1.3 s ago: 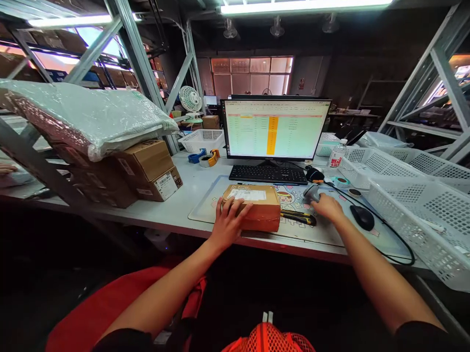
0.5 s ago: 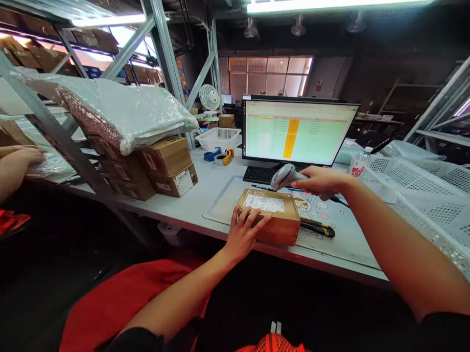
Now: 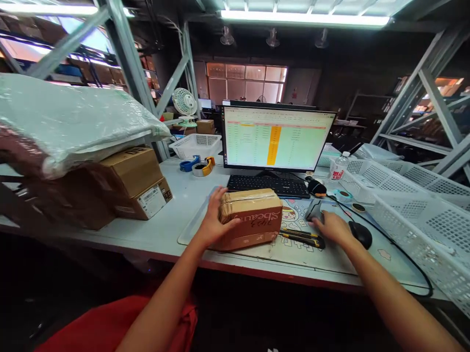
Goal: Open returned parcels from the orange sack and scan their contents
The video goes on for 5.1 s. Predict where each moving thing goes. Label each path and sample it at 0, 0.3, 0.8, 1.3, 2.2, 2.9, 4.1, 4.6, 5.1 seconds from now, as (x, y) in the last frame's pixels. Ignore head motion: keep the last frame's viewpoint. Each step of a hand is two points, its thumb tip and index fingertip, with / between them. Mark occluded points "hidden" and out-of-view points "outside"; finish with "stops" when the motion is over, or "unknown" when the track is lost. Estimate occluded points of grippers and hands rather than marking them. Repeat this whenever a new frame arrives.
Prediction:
large brown cardboard box: (250, 218) (252, 216) (253, 217) (241, 205) (256, 214) (259, 224) hidden (266, 227) (257, 230)
grey barcode scanner: (317, 211) (319, 214) (323, 219) (329, 226) stops
black and yellow utility knife: (303, 238) (303, 238) (303, 238) (301, 244) (279, 217) (315, 228) (328, 247) (336, 226) (280, 218)
left hand: (241, 219)/(228, 189) (239, 231)/(223, 204) (239, 230)/(223, 203) (230, 225)/(211, 197) (249, 227)/(262, 200) (244, 243)/(232, 207) unknown
right hand: (315, 217)/(322, 212) (292, 198)/(292, 198) (277, 198)/(280, 193) (291, 247)/(287, 238) (281, 225)/(278, 217) (296, 204)/(299, 212) (300, 216)/(307, 231) (307, 214)/(318, 222) (260, 221)/(261, 227)

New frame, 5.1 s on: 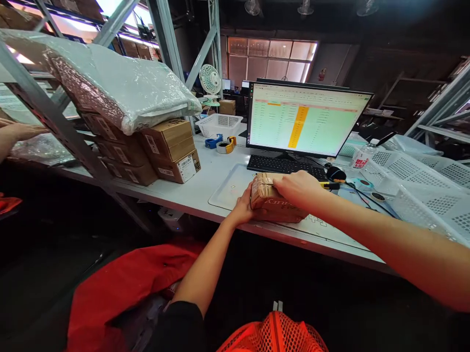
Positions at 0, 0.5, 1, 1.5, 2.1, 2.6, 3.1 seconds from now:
black and yellow utility knife: (305, 184) (347, 204) (341, 223) stops
left hand: (265, 213)/(252, 180) (267, 214)/(251, 180) (283, 181)/(280, 169) (286, 183)/(279, 180) (291, 184)/(280, 179) (287, 165)/(279, 171) (287, 163)/(283, 163)
right hand: (282, 190)/(283, 193) (330, 201)/(334, 202) (299, 189)/(297, 181) (289, 195)/(289, 195) (289, 194)/(286, 193) (288, 202)/(288, 198) (298, 211)/(289, 198)

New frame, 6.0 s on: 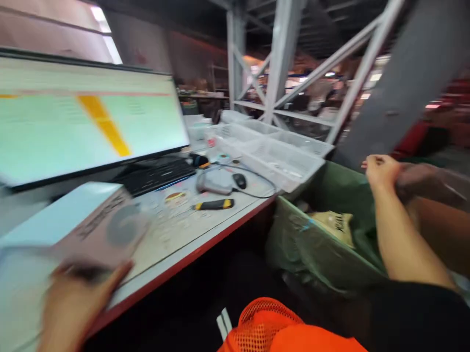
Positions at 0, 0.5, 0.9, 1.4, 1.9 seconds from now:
grey barcode scanner: (213, 183) (211, 186) (205, 181) (171, 182) (181, 176)
white product box: hidden (92, 254) (145, 259) (152, 257) (137, 262)
right hand: (370, 157)/(365, 155) (217, 190)/(223, 179) (203, 189)/(209, 186) (176, 196)/(196, 186) (184, 190)/(199, 183)

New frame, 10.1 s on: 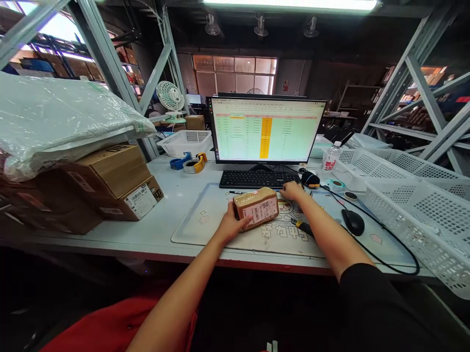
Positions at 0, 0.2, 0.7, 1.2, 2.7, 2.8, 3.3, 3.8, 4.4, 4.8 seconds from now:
black and yellow utility knife: (303, 227) (303, 227) (303, 227) (303, 227) (303, 227) (315, 231) (317, 226) (320, 236) (339, 228) (312, 233)
small crumpled cardboard parcel: (257, 208) (257, 208) (257, 208) (257, 208) (260, 211) (260, 210) (267, 219) (265, 222) (256, 207) (266, 213)
left hand: (252, 216)/(241, 202) (253, 216)/(241, 202) (252, 215)/(241, 203) (252, 216)/(241, 202) (255, 223)/(243, 201) (256, 225)/(245, 201) (255, 229)/(252, 206) (255, 229)/(254, 211) (251, 219)/(242, 197) (264, 222)/(265, 197)
right hand: (277, 191)/(280, 185) (276, 190)/(280, 184) (334, 203)/(338, 198) (343, 217)/(347, 210) (329, 221)/(328, 211) (313, 230)/(310, 218) (294, 216)/(287, 209) (298, 231)/(290, 224) (319, 219)/(312, 207) (293, 218)/(283, 199)

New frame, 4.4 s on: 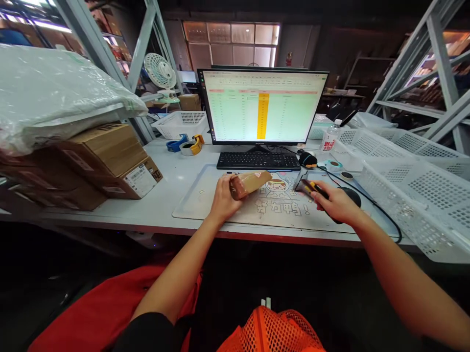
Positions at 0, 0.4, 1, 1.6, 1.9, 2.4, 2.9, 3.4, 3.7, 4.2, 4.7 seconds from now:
black and yellow utility knife: (320, 194) (288, 190) (299, 190) (251, 182) (243, 185) (274, 194) (280, 217) stops
small crumpled cardboard parcel: (250, 184) (259, 189) (255, 184) (246, 196) (243, 200) (246, 204) (240, 201) (237, 199) (242, 199) (243, 202) (244, 197)
left hand: (245, 195)/(236, 175) (257, 198)/(257, 174) (250, 194)/(243, 168) (236, 210)/(228, 181) (231, 215)/(223, 188) (231, 217)/(228, 191) (234, 210)/(232, 188) (233, 206)/(237, 189) (231, 201)/(237, 192) (239, 200)/(238, 191) (250, 194)/(251, 192)
right hand: (309, 194)/(304, 184) (284, 193)/(275, 175) (297, 194)/(287, 177) (250, 184)/(248, 182) (246, 190)/(245, 189) (282, 192)/(281, 191) (269, 192)/(265, 187) (237, 184)/(238, 193) (239, 183)/(242, 192) (235, 189)/(238, 192) (238, 187)/(245, 189)

